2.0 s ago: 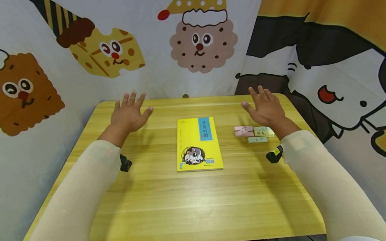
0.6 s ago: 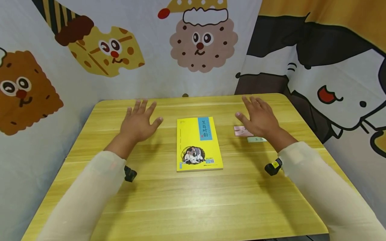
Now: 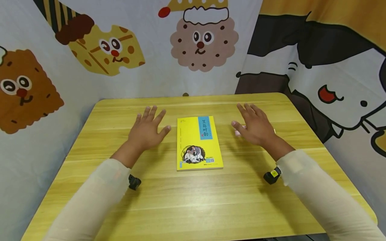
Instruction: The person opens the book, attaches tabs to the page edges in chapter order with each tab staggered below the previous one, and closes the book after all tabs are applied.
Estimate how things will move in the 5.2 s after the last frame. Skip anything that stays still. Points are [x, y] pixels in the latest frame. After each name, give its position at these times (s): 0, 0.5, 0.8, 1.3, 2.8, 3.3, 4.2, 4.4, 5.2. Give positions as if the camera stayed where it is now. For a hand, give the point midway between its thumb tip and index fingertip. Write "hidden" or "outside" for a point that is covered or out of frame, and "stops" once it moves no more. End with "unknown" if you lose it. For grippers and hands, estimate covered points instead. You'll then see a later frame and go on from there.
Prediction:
yellow paperback book: [198, 142] [198, 142] [198, 142] [198, 142] [198, 140] [196, 138] [193, 138] [190, 138] [183, 141]
left hand: [168, 118] [174, 125] [180, 131] [187, 141] [196, 157] [201, 142] [191, 158] [185, 166] [183, 165]

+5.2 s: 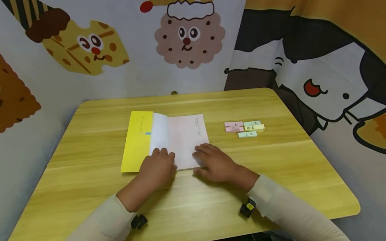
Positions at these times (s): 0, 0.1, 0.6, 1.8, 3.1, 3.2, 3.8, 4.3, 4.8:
left hand: [173, 166] [174, 166] [177, 168] [173, 160] [158, 140] [157, 139] [171, 157] [170, 160] [172, 162]
right hand: [195, 163] [198, 162] [204, 162] [203, 148] [205, 162] stops

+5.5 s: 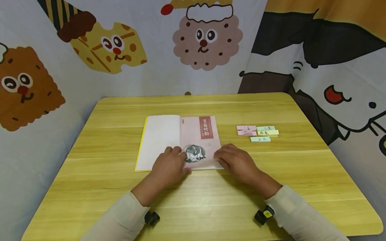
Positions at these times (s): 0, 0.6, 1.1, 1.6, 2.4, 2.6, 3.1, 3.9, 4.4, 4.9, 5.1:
left hand: [188, 165] [185, 156] [178, 143] [170, 139] [178, 154] [180, 157] [177, 160] [185, 164] stops

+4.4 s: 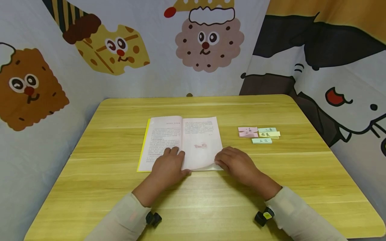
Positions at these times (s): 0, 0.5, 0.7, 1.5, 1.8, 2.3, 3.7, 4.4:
left hand: [187, 166] [187, 165] [185, 163] [178, 147] [175, 145] [171, 144] [182, 158] [188, 164]
right hand: [217, 163] [216, 160] [217, 154] [217, 164] [217, 165] [217, 165] [219, 164] [219, 161]

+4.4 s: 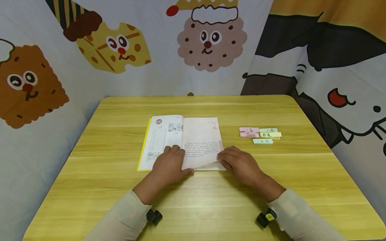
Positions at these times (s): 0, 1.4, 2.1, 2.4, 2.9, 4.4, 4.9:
left hand: [189, 164] [181, 141] [172, 138] [173, 139] [183, 157] [187, 161] [187, 161]
right hand: [220, 162] [217, 166] [217, 167] [217, 167] [217, 167] [236, 131] [243, 126]

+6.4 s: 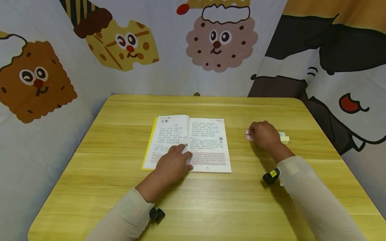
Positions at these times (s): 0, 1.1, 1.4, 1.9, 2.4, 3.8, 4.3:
pink sticky tab: [248, 132] [239, 126] [234, 125] [227, 122] stops
right hand: [251, 132] [241, 125] [236, 124] [229, 122] [225, 121] [222, 123] [222, 124]

